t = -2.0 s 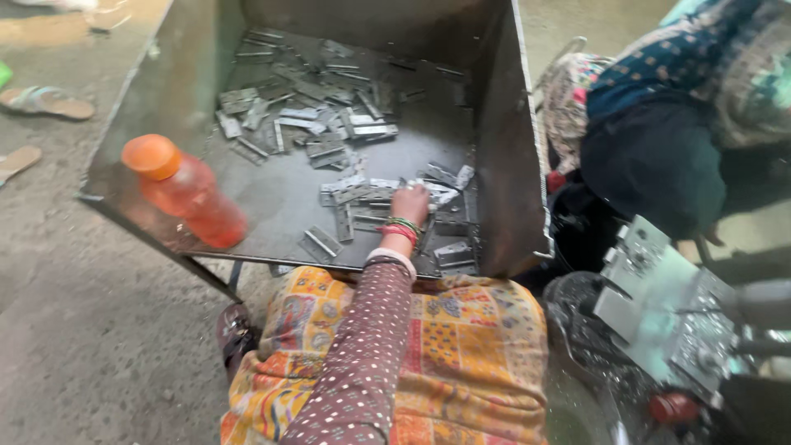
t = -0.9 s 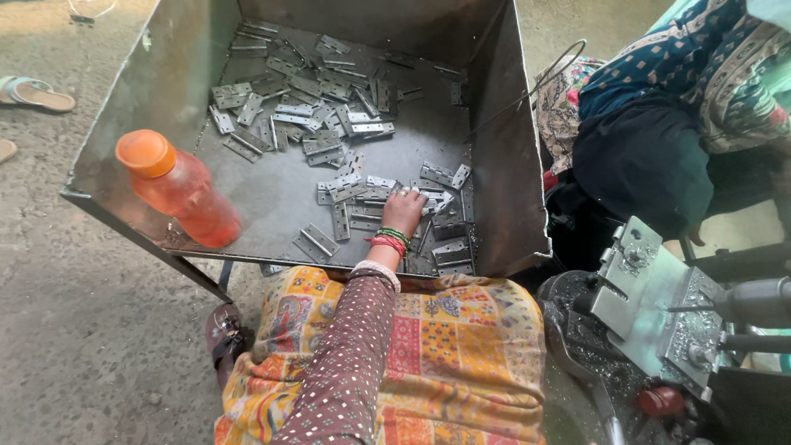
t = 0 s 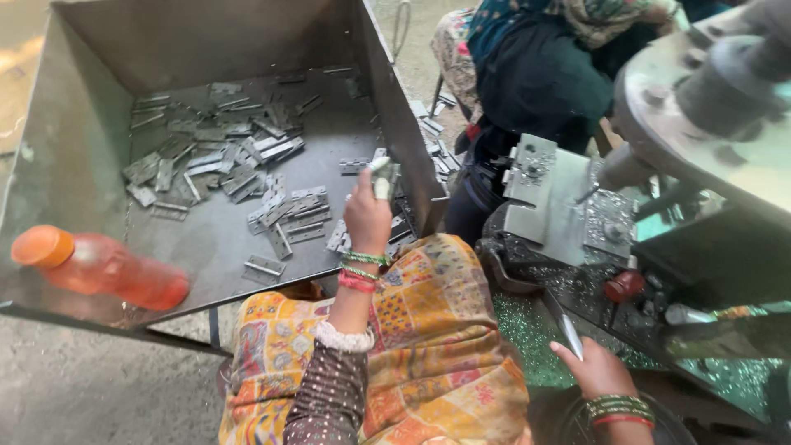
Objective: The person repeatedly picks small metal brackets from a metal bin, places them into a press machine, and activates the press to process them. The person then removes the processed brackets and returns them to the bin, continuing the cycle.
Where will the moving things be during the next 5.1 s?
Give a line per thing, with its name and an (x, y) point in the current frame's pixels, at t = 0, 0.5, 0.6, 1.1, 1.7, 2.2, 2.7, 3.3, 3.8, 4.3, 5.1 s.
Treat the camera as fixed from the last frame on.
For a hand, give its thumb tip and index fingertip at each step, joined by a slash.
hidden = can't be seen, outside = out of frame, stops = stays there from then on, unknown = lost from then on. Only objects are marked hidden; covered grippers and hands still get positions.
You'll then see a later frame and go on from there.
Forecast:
steel press lever handle: (565, 326) (565, 336) (565, 333) (568, 331) (558, 336) (562, 338) (561, 341) (563, 337) (566, 335) (572, 331) (545, 344)
small steel hinge bracket: (383, 180) (537, 212) (538, 215) (560, 213) (562, 211) (561, 197) (567, 189) (552, 243) (547, 210) (561, 218) (564, 212)
left hand: (377, 189)/(374, 166) (556, 228)/(537, 199) (560, 242)/(539, 214) (560, 238)/(559, 217) (560, 236)/(557, 220) (561, 223)/(556, 217) (561, 220)/(559, 211) (562, 272)/(564, 249) (569, 237)/(573, 218) (560, 244)/(561, 226) (559, 237)/(561, 223)
right hand: (554, 345)/(578, 361) (552, 348)/(575, 362) (551, 348)/(576, 362) (552, 349)/(579, 360) (547, 354)/(567, 362) (549, 354)/(570, 366) (548, 357)/(570, 368) (551, 351)/(574, 362) (552, 350)/(575, 365) (555, 344)/(585, 362) (537, 360)/(553, 368)

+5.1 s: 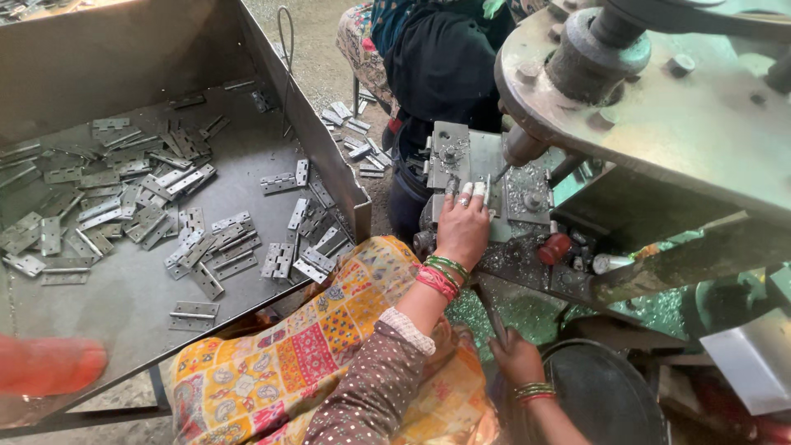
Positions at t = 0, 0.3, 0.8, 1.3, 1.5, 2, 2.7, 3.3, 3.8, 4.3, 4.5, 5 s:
steel press lever handle: (494, 320) (511, 307) (508, 310) (511, 304) (508, 307) (504, 316) (509, 305) (510, 308) (511, 303) (501, 324) (510, 310) (503, 314)
small steel hinge bracket: (487, 193) (485, 183) (487, 175) (490, 168) (486, 170) (494, 170) (488, 167) (488, 167) hidden hidden hidden hidden
small steel hinge bracket: (314, 265) (314, 265) (314, 265) (314, 265) (314, 265) (314, 265) (308, 256) (464, 223) (487, 198) (484, 193) (486, 199) (485, 182)
left hand: (483, 218)/(483, 204) (482, 207)/(480, 197) (480, 209)/(478, 200) (489, 206)/(485, 194) (486, 206)/(480, 194) (484, 217)/(483, 203) (312, 258)/(318, 249) (482, 249)/(483, 204) (487, 223)/(478, 204) (486, 212)/(481, 196) (487, 221)/(483, 208) (488, 199)/(483, 195)
right hand: (489, 337)/(505, 340) (502, 331)/(522, 337) (500, 334)/(520, 337) (499, 322)/(521, 325) (497, 325)/(521, 326) (495, 335)/(510, 335) (499, 322)/(522, 334) (501, 322)/(524, 328) (501, 321)/(528, 329) (491, 341)/(509, 343) (500, 330)/(526, 335) (493, 331)/(518, 334)

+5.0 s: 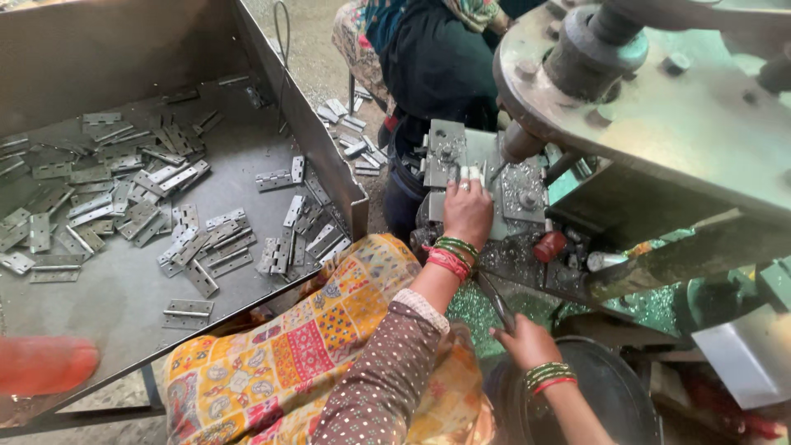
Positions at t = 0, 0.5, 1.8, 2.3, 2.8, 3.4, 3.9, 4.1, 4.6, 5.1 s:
steel press lever handle: (501, 310) (497, 316) (473, 284) (495, 300) (493, 308) (495, 309) (496, 312) (494, 317) (501, 302) (491, 315)
small steel hinge bracket: (482, 179) (483, 177) hidden (481, 206) (481, 191) (480, 192) (481, 178) (482, 171) stops
left hand: (485, 196)/(481, 192) (480, 204)/(478, 194) (455, 197)/(450, 188) (485, 229)/(475, 214) (480, 215)/(478, 200) (480, 209)/(478, 204) (479, 208)/(474, 199) (481, 201)/(477, 192) (480, 206)/(475, 203) (469, 210)/(469, 194)
right hand: (491, 327)/(515, 330) (490, 333)/(508, 332) (470, 310)/(485, 315) (487, 318)/(509, 321) (486, 331)/(501, 332) (491, 330)/(512, 334) (492, 331)/(511, 335) (489, 335)/(504, 342) (492, 322)/(515, 326) (485, 332)/(503, 335)

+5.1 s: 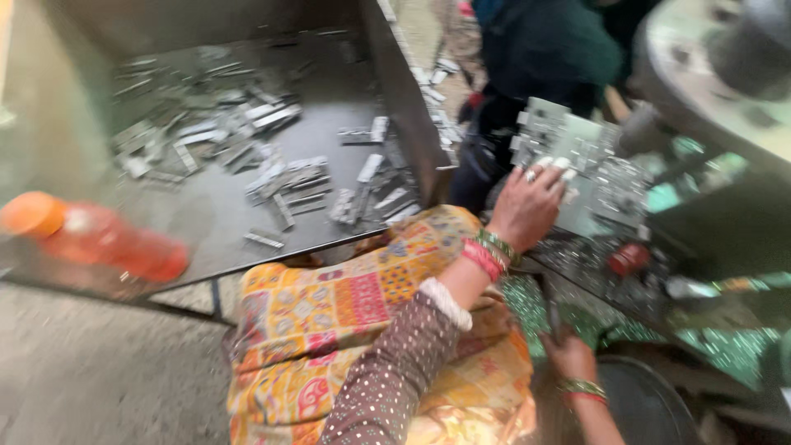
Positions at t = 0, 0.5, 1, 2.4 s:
steel press lever handle: (551, 315) (577, 304) (569, 296) (576, 301)
small steel hinge bracket: (346, 206) (347, 203) (345, 205) (572, 183)
left hand: (559, 197)/(562, 181) (337, 209)/(333, 204) (353, 204)/(333, 194) (566, 210)/(566, 190)
right hand: (542, 331)/(559, 338) (564, 319)/(587, 335) (557, 310)/(579, 325) (562, 313)/(590, 329)

